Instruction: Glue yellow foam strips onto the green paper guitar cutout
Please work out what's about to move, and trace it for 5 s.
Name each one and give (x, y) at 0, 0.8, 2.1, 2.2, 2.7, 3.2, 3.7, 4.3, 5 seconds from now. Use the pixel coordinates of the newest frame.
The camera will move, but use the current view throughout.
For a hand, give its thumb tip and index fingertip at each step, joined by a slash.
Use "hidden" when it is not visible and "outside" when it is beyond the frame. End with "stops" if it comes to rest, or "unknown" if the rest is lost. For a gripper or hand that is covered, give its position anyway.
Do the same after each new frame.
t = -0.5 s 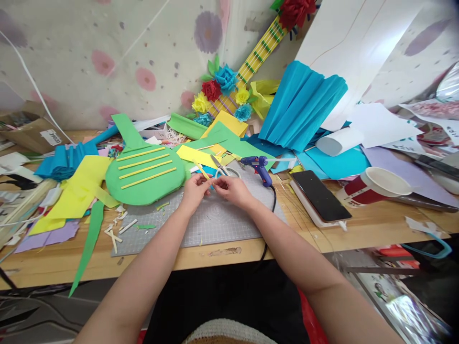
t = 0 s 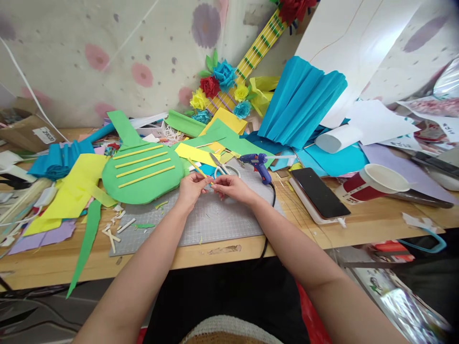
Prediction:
thin yellow foam strip: (202, 173) (204, 175) (205, 176) (206, 179) (206, 178) (206, 180) (208, 180) (207, 182) (207, 176)
left hand: (216, 178)/(207, 180) (207, 170)/(206, 178) (212, 174)/(208, 174) (204, 169)/(205, 173) (200, 167)/(205, 176) (199, 168)/(201, 172) (195, 165)/(200, 172) (195, 169)/(194, 170) (206, 169)/(206, 174)
right hand: (211, 187)/(213, 188) (212, 187)/(219, 188) (215, 189)/(221, 191) (215, 190)/(222, 191) (216, 190)/(220, 191) (219, 191)/(222, 191) (219, 192)/(222, 194) (218, 190)/(217, 195) (217, 189)/(219, 193)

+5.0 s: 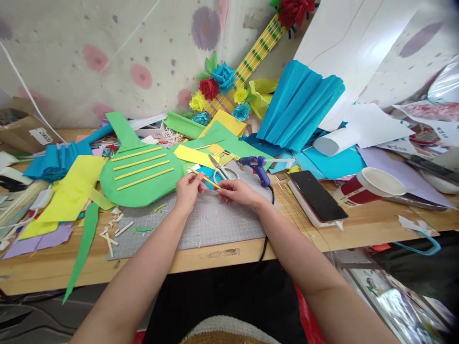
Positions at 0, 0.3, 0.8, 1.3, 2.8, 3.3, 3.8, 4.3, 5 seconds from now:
thin yellow foam strip: (207, 179) (211, 174) (208, 177) (204, 179) (159, 181) hidden hidden hidden (156, 197)
left hand: (205, 172)/(206, 176) (210, 180)/(208, 180) (209, 177)/(210, 178) (214, 179)/(209, 177) (162, 187)/(161, 183) (161, 185)/(159, 182) (158, 184)/(157, 183) (158, 184)/(157, 183) (161, 186)/(156, 183)

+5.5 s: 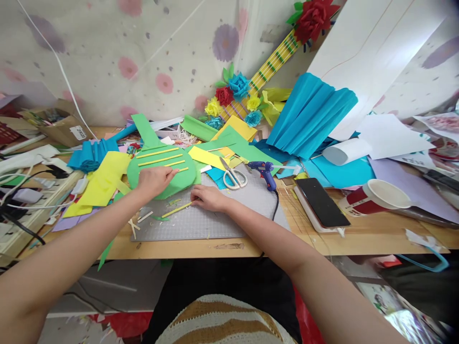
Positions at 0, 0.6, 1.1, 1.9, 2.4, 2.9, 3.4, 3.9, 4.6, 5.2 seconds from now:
thin yellow foam strip: (177, 209) (197, 170) (214, 150) (216, 150) (224, 170) (223, 172) (211, 169) stops
green paper guitar cutout: (161, 169) (163, 170) (175, 173) (194, 179) stops
blue-purple hot glue gun: (264, 170) (264, 170) (264, 170) (264, 170) (264, 170) (264, 170) (264, 170) (267, 159) (242, 177) (240, 178)
left hand: (177, 171)/(169, 179) (145, 154)/(136, 154) unknown
right hand: (193, 204)/(194, 202) (200, 172)/(202, 174) (222, 160)/(224, 162) (224, 159)/(226, 161) (229, 169)/(232, 172) (236, 174)/(237, 176) (265, 176)/(275, 183) (261, 165)/(261, 168) (238, 184)/(243, 189) (237, 185)/(243, 190)

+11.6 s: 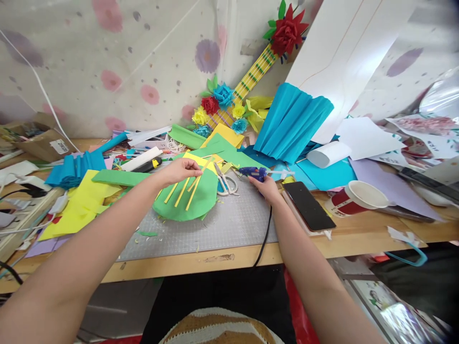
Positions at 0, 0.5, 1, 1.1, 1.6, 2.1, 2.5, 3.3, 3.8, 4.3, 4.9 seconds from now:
thin yellow foam strip: (199, 176) (212, 185) (203, 184) (203, 185) (202, 191) (198, 185) (193, 166) (196, 170) (198, 178) (195, 178) (193, 184)
green paper guitar cutout: (185, 190) (185, 190) (185, 190) (185, 190) (185, 190) (185, 190) (187, 188) (189, 165) (184, 170) stops
left hand: (205, 175)/(199, 175) (204, 188)/(203, 187) (206, 186)/(199, 187) (207, 185)/(199, 187) (206, 190)/(199, 192) (202, 184)/(195, 187) (196, 167)/(189, 169) (191, 166)/(188, 168) (191, 180)/(190, 184) (190, 180)/(190, 184) (155, 177)/(155, 179)
right hand: (249, 177)/(254, 181) (250, 199)/(261, 198) (216, 171)/(217, 174) (217, 171)/(221, 172) (222, 176)/(223, 176) (218, 173)/(217, 174) (216, 175)/(217, 173) (207, 177)/(215, 174) (213, 174)/(214, 169) (205, 173)/(205, 176) (208, 176)/(208, 178)

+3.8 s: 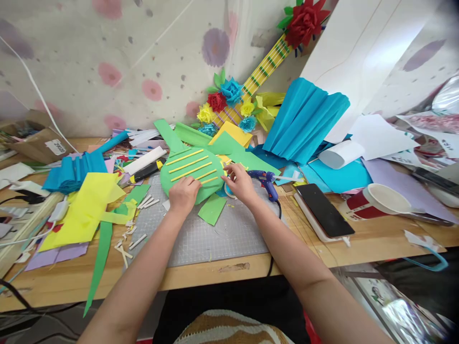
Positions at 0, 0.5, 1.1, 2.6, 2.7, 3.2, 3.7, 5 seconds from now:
thin yellow foam strip: (206, 181) (204, 181) (200, 187) stops
left hand: (199, 184)/(198, 188) (199, 184)/(198, 187) (161, 181)/(160, 182) (185, 195)/(184, 196) (185, 195)/(183, 196) (186, 194)/(181, 198) (186, 194)/(181, 198) (162, 182)/(162, 179)
right hand: (222, 177)/(223, 171) (214, 177)/(214, 179) (216, 179)/(217, 180) (215, 180)/(216, 182) (215, 180)/(216, 182) (214, 180)/(216, 182) (215, 180)/(215, 182) (218, 178)/(219, 175)

